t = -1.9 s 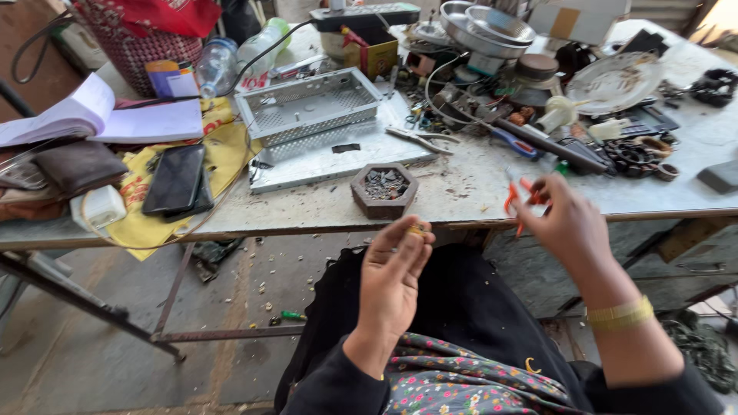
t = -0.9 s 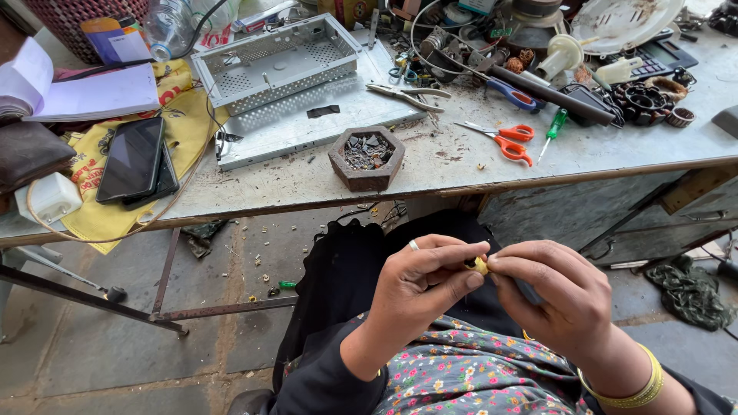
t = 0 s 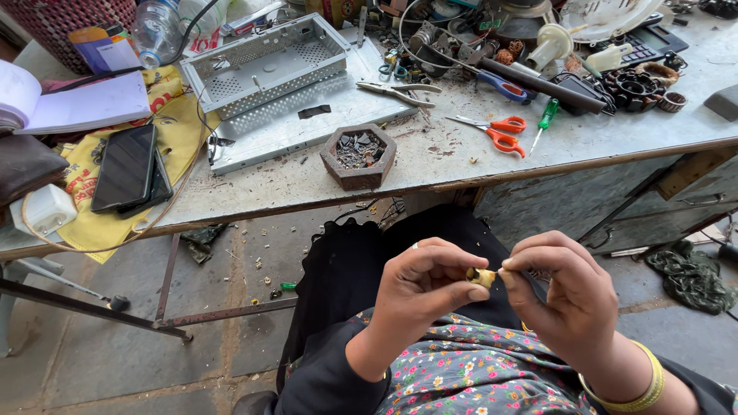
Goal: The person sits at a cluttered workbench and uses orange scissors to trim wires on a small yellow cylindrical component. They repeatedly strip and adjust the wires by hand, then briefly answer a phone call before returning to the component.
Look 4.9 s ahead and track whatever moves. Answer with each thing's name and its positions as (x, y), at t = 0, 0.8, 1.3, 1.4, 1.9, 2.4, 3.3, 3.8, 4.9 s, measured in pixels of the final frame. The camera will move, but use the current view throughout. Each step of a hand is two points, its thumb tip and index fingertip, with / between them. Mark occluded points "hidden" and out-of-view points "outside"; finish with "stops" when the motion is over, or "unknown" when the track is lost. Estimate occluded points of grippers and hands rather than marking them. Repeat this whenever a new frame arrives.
orange-handled scissors: (495, 130) (495, 130) (495, 130) (495, 130) (495, 130) (495, 130) (488, 132) (508, 177) (485, 300)
small yellow cylindrical coil component: (482, 277) (478, 282) (482, 271) (474, 267) (477, 269) (482, 271) (445, 241) (440, 235) (457, 254)
left hand: (479, 291)/(479, 262) (473, 287)/(481, 267) (480, 282)/(487, 259) (475, 274)/(479, 253) (479, 279)/(485, 259) (472, 275)/(484, 256) (435, 248)/(446, 225) (427, 240)/(441, 218) (455, 268)/(448, 250)
right hand: (503, 274)/(513, 261) (495, 287)/(498, 273) (495, 275)/(501, 262) (494, 275)/(499, 262) (485, 278)/(496, 266) (503, 274)/(505, 262) (500, 142)/(500, 129) (504, 189)/(507, 157) (476, 335)/(476, 260)

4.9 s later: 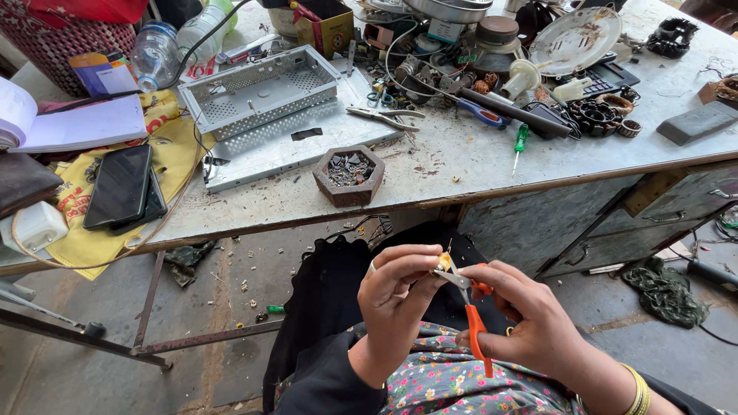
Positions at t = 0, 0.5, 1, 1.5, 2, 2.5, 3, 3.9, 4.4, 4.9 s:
orange-handled scissors: (470, 307) (470, 309) (472, 302) (472, 297) (493, 279) (456, 168) (451, 157) stops
small yellow cylindrical coil component: (443, 263) (442, 265) (439, 258) (428, 247) (443, 252) (423, 248) (432, 245) (462, 268) (469, 272) (455, 271)
left hand: (441, 276)/(434, 259) (441, 274)/(434, 261) (437, 268)/(431, 255) (418, 252)/(426, 233) (431, 255)/(438, 235) (417, 254)/(420, 237) (424, 250)/(430, 235) (454, 274)/(459, 258) (464, 285)/(461, 271) (463, 286)/(450, 270)
right hand: (463, 341)/(460, 269) (465, 346)/(461, 280) (462, 329)/(464, 279) (468, 324)/(464, 273) (481, 306)/(495, 236) (455, 179)/(467, 158) (459, 188)/(452, 184) (476, 268)/(471, 260) (480, 265)/(487, 257) (483, 274)/(491, 268)

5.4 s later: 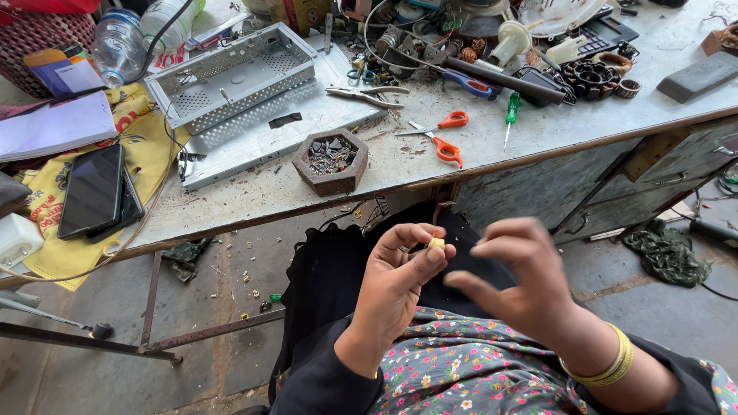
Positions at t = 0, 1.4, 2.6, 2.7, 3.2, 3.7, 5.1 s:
small yellow cylindrical coil component: (436, 244) (447, 254) (455, 253) (451, 256) (451, 248) (453, 254) (449, 256)
left hand: (433, 252)/(426, 240) (444, 260)/(435, 248) (446, 265)/(447, 245) (442, 256)/(443, 241) (442, 256)/(444, 236) (452, 265)/(454, 243) (446, 263)/(449, 247)
right hand: (452, 277)/(480, 242) (467, 274)/(461, 250) (472, 259)/(470, 249) (472, 260)/(470, 249) (464, 276)/(468, 251) (475, 267)/(468, 252) (501, 230)/(488, 226)

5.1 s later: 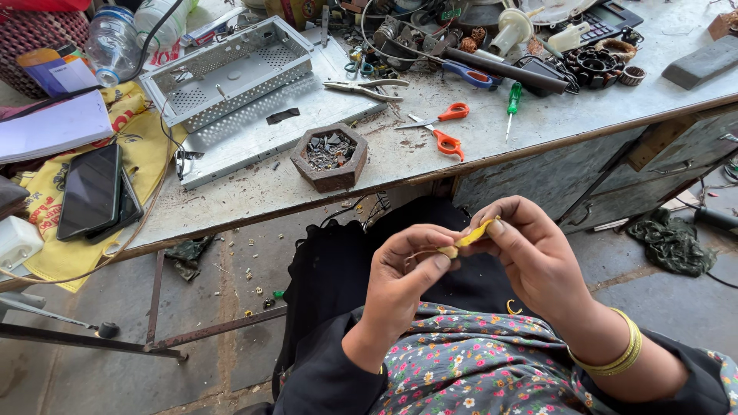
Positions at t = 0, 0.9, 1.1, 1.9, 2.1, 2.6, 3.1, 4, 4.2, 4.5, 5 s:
small yellow cylindrical coil component: (447, 251) (440, 248) (444, 255) (456, 253) (458, 265) (453, 249) (457, 250) (456, 262) (456, 263) (452, 266) (458, 260)
left hand: (444, 258)/(447, 242) (436, 253)/(435, 227) (444, 267)/(438, 242) (449, 260)/(452, 232) (465, 283)/(457, 245) (448, 260)/(442, 246) (445, 255)/(451, 235) (448, 263)/(450, 253) (450, 265)/(444, 256) (450, 270)/(441, 260) (458, 272)/(452, 257)
right hand: (500, 223)/(487, 219) (505, 220)/(481, 215) (460, 279)/(452, 220) (472, 265)/(469, 255) (466, 265)/(472, 253) (465, 272)/(468, 259) (476, 265)/(471, 257) (471, 272)/(463, 247) (476, 266)/(474, 252) (455, 289)/(445, 258) (470, 269)/(463, 254)

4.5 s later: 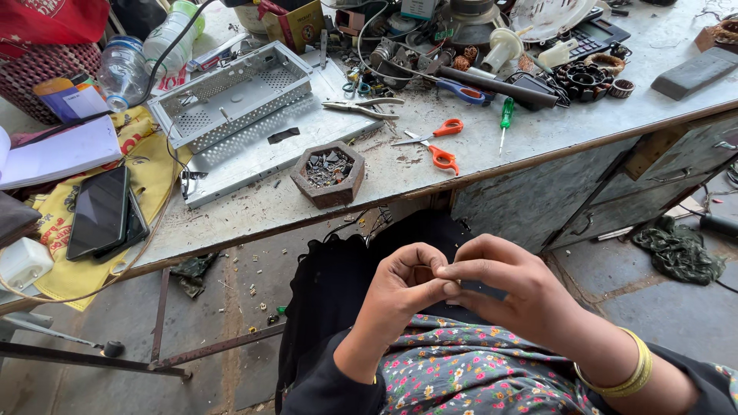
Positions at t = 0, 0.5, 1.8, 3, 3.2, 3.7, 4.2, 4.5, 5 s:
small yellow cylindrical coil component: (450, 279) (456, 273) (451, 270) (452, 269) (441, 263) (410, 239) (414, 246) (437, 265) (456, 285)
thin copper wire: hidden hidden (466, 276) (466, 267) (463, 260) (493, 233) (493, 224) (517, 244) (489, 278)
left hand: (448, 283)/(440, 273) (456, 284)/(450, 270) (453, 275)/(454, 257) (446, 276)/(449, 260) (436, 268)/(437, 253) (401, 246)/(403, 231) (412, 257)/(414, 239) (440, 270)/(442, 256) (464, 292)/(463, 279)
right hand: (454, 302)/(443, 271) (468, 281)/(460, 267) (483, 282)/(477, 276) (476, 279)/(478, 266) (483, 270)/(483, 257) (562, 243)/(571, 232) (548, 238)/(560, 225) (603, 230)/(585, 242) (499, 253)/(495, 221)

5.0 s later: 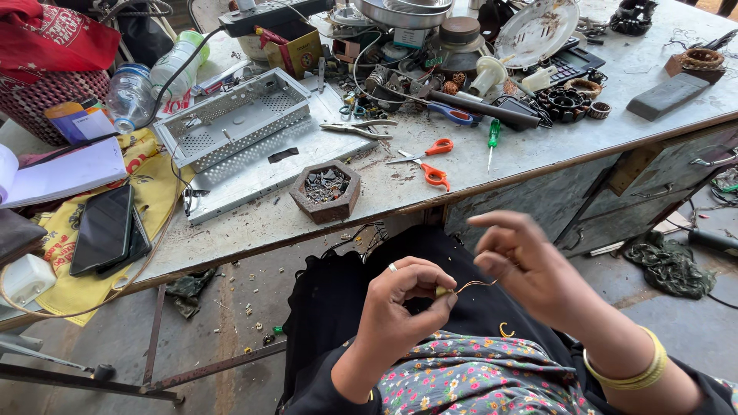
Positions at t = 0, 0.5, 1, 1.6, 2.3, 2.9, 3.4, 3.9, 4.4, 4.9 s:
small yellow cylindrical coil component: (444, 292) (442, 283) (427, 275) (463, 304) (411, 264) (448, 290) (448, 281) stops
thin copper wire: (475, 284) (460, 274) (472, 254) (490, 290) (537, 271) (495, 291) (487, 276) (482, 273) (490, 272) (488, 282)
left hand: (452, 298)/(450, 286) (448, 295)/(448, 275) (435, 284)/(433, 268) (470, 317)/(472, 300) (413, 275)/(411, 260) (439, 293)/(437, 284) (445, 292)/(441, 272) (445, 290)/(436, 276) (452, 292)/(446, 268) (448, 286)/(440, 273)
right hand: (483, 260)/(478, 230) (479, 284)/(468, 271) (510, 242)/(499, 245) (499, 263)/(491, 248) (494, 268)/(487, 250) (461, 305)/(455, 276) (464, 274)/(447, 278) (459, 282)/(449, 278) (464, 274)/(458, 272) (461, 282)/(456, 271)

